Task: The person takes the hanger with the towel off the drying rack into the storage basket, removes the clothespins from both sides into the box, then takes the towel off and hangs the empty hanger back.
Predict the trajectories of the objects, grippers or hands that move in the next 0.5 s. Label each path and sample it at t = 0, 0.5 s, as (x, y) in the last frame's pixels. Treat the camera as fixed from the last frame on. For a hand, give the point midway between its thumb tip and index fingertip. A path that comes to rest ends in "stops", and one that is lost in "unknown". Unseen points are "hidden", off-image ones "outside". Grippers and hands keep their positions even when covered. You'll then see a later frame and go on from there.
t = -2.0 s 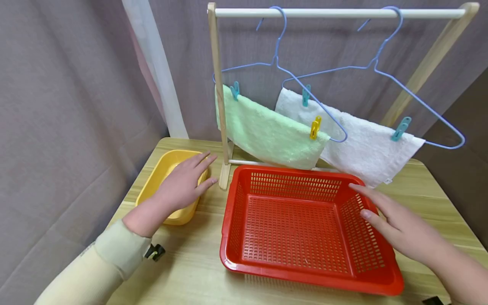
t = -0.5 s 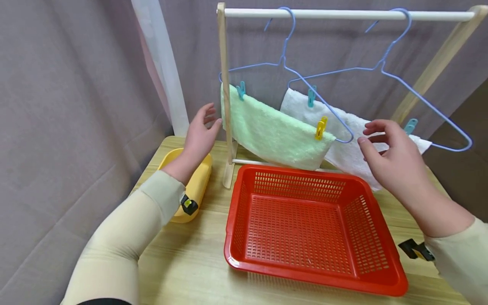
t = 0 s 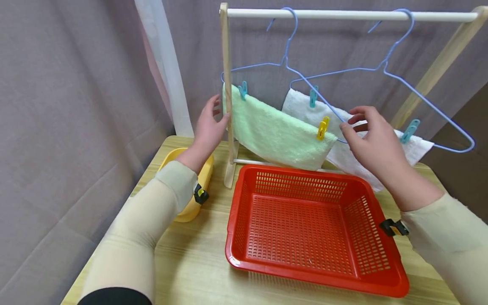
right hand: (353, 118) (345, 112)

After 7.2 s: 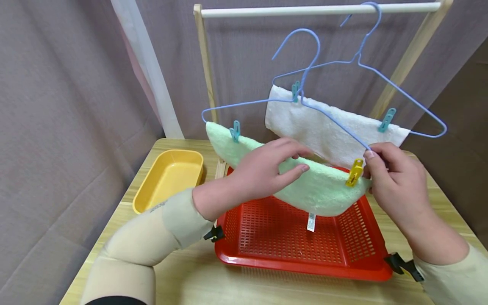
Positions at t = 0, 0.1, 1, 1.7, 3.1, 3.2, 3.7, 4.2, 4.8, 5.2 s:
blue wire hanger: (300, 96) (300, 95) (293, 99) (282, 100) (273, 107) (273, 107) (277, 105) (285, 104) (295, 103) (307, 103)
light green towel: (294, 185) (294, 186) (294, 204) (258, 165) (256, 171) (256, 171) (291, 200) (285, 189) (285, 185) (292, 183)
yellow clothespin: (355, 173) (355, 172) (351, 175) (346, 173) (336, 177) (335, 177) (323, 168) (294, 165) (255, 166) (230, 162)
teal clothespin: (235, 130) (235, 130) (229, 135) (221, 138) (217, 146) (217, 145) (218, 144) (223, 143) (232, 138) (240, 139)
left hand: (317, 162) (319, 162) (344, 169) (355, 169) (346, 172) (344, 170) (329, 164) (302, 160) (264, 163) (241, 163)
right hand: (372, 154) (372, 154) (367, 157) (361, 155) (353, 158) (352, 157) (354, 159) (362, 160) (370, 161) (379, 162)

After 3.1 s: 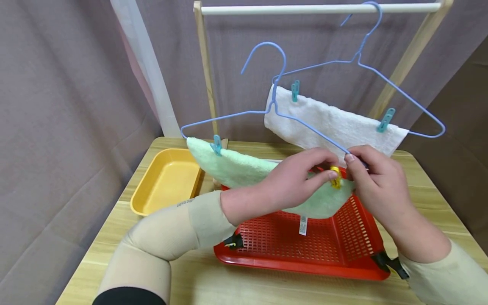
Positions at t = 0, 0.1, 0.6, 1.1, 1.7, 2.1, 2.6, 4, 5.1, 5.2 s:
blue wire hanger: (273, 106) (273, 106) (277, 104) (285, 103) (295, 103) (307, 102) (325, 104) (328, 126) (323, 128) (324, 128)
light green towel: (255, 170) (255, 170) (290, 199) (285, 189) (284, 184) (292, 182) (303, 184) (315, 203) stops
yellow clothespin: (335, 177) (334, 176) (324, 168) (295, 165) (254, 166) (228, 162) (202, 157) hidden hidden hidden
teal clothespin: (217, 145) (216, 144) (217, 143) (223, 142) (232, 138) (240, 138) (252, 136) (260, 162) stops
left hand: (346, 172) (344, 170) (329, 164) (302, 159) (264, 162) (241, 162) (216, 157) (199, 154) (191, 164) (193, 164)
right hand: (353, 158) (352, 157) (354, 159) (362, 160) (370, 160) (379, 162) (394, 165) (409, 174) (404, 176) (404, 176)

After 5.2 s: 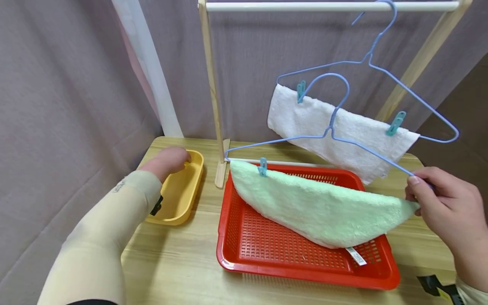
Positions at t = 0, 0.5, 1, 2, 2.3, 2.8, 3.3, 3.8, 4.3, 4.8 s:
left hand: (194, 165) (194, 165) (195, 164) (204, 157) (210, 162) (221, 168) (238, 169) (262, 169) (271, 168) (269, 172)

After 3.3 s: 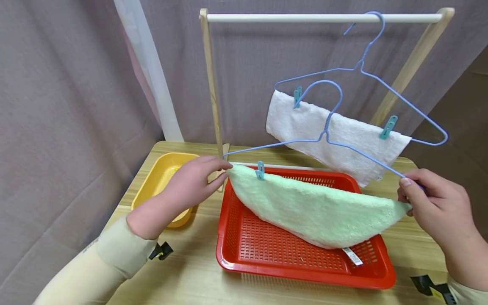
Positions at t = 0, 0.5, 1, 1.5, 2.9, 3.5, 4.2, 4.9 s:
teal clothespin: (260, 170) (260, 171) (259, 172) (258, 172) (240, 168) (223, 163) (202, 155) (184, 160)
left hand: (238, 172) (261, 172) (269, 170) (268, 175) (244, 167) (228, 159) (211, 154) (199, 162)

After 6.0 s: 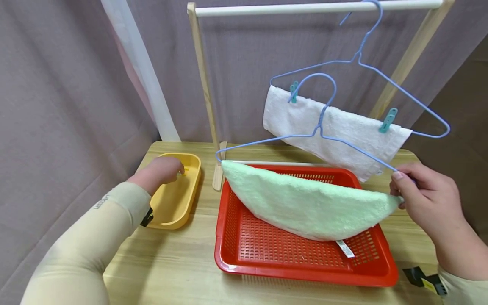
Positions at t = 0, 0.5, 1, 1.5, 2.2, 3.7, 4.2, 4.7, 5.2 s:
blue wire hanger: (319, 129) (320, 129) (321, 130) (321, 130) (320, 128) (330, 120) (331, 121) (334, 117) (337, 115)
teal clothespin: (179, 174) (179, 177) (179, 179) (172, 182) stops
left hand: (187, 175) (187, 176) (191, 177) (192, 167) (210, 173) (233, 167) (235, 170) (238, 171) (240, 174)
right hand: (400, 177) (400, 177) (401, 178) (402, 178) (402, 177) (409, 175) (408, 177) (410, 176) (412, 176)

